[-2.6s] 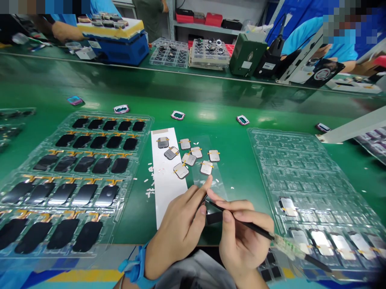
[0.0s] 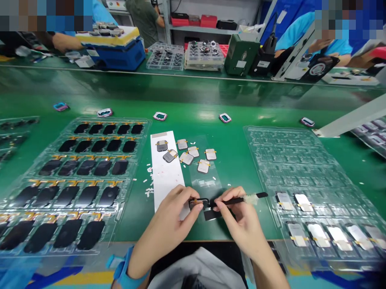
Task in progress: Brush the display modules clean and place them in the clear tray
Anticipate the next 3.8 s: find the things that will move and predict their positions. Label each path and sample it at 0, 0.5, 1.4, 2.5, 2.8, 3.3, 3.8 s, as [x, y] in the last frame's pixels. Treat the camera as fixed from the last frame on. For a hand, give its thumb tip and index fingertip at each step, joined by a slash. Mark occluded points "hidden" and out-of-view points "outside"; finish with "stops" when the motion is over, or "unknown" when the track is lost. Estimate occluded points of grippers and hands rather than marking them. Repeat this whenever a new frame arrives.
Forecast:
black tweezer-like cleaning tool with taped handle: [240, 200] [239, 199] [253, 196] [254, 222] [252, 220] stops
silver-backed display module: [199, 203] [199, 202] [195, 197] [195, 199] [194, 198] stops
left hand: [198, 204]/[199, 206] [199, 202]/[200, 205] [195, 197]/[194, 204] [197, 196]/[205, 172] stops
right hand: [219, 202]/[220, 203] [219, 201]/[220, 202] [238, 193]/[242, 194] [226, 207]/[236, 213] [224, 204]/[235, 211] stops

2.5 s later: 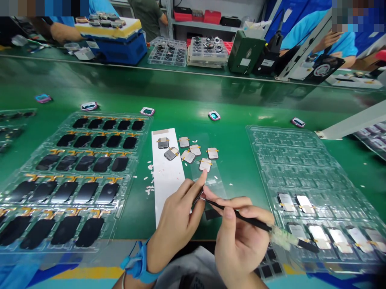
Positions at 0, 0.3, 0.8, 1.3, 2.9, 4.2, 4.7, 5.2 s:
black tweezer-like cleaning tool with taped handle: [261, 225] [258, 222] [255, 218] [257, 221] [264, 218] [348, 204] [342, 213] [237, 191]
silver-backed display module: [198, 198] [197, 198] [198, 197] [198, 195] [201, 193] [317, 202] stops
dark gray display module: [171, 153] [171, 153] [171, 153] [171, 153] [171, 153] [171, 153] [188, 168] [199, 216]
left hand: [199, 196]/[208, 171] [202, 197]/[208, 170] [201, 197]/[207, 170] [200, 195]/[208, 170] [202, 196]/[210, 178] [177, 153]/[170, 152] [192, 170]/[189, 168] [195, 220]/[201, 229]
right hand: [231, 208]/[242, 214] [228, 204]/[241, 212] [228, 202]/[239, 209] [228, 203]/[240, 211] [237, 206]/[243, 208] [321, 208]/[342, 219] [318, 207]/[295, 207] [216, 196]/[221, 198]

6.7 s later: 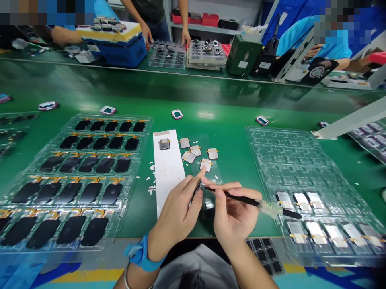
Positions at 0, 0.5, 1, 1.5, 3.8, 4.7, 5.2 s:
black tweezer-like cleaning tool with taped handle: [252, 202] [253, 205] [251, 206] [251, 208] outside [261, 201] [265, 197]
dark gray display module: [197, 189] [198, 187] [199, 188] [199, 189] hidden [333, 202] [333, 202]
silver-backed display module: [189, 157] [189, 157] [189, 157] [189, 157] [209, 218] [221, 208] [210, 205]
left hand: [201, 189]/[208, 168] [201, 188]/[208, 168] [200, 189]/[208, 168] [200, 189]/[208, 168] [215, 220]/[216, 221] [220, 229]/[222, 230] [211, 205]/[211, 214]
right hand: [219, 190]/[231, 195] [218, 192]/[231, 195] [217, 193]/[227, 197] [216, 195]/[226, 199] [358, 213]/[329, 215] [239, 204]/[241, 203] [249, 194]/[255, 195]

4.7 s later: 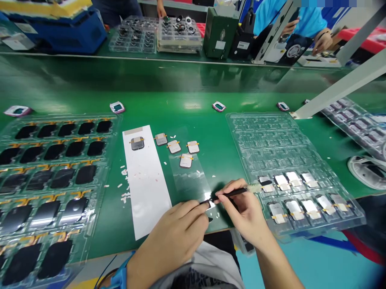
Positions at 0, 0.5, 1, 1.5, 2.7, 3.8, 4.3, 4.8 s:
black tweezer-like cleaning tool with taped handle: [242, 190] [245, 187] [242, 194] [244, 206] [233, 212] [232, 208] stops
silver-backed display module: [204, 204] [189, 205] [182, 199] [183, 188] [176, 187] stops
left hand: [204, 226]/[206, 226] [190, 204]/[191, 214] [188, 197]/[190, 198] [187, 192]/[196, 173] [179, 191]/[187, 165] stops
right hand: [222, 196]/[223, 195] [230, 186]/[235, 186] [214, 192]/[222, 193] [211, 194]/[221, 199] [199, 195]/[208, 200] [200, 195]/[208, 200] [200, 193]/[208, 198] [198, 195]/[204, 200]

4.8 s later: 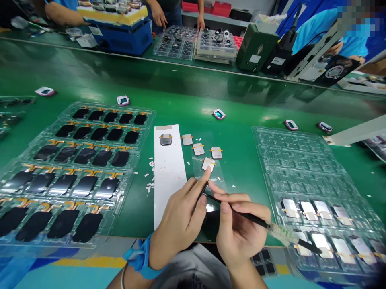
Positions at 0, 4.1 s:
black tweezer-like cleaning tool with taped handle: [263, 223] outside
silver-backed display module: [204, 189] [373, 197]
left hand: [204, 195]/[212, 168] [205, 197]/[210, 191]
right hand: [225, 202]/[236, 209] [361, 177]/[362, 184]

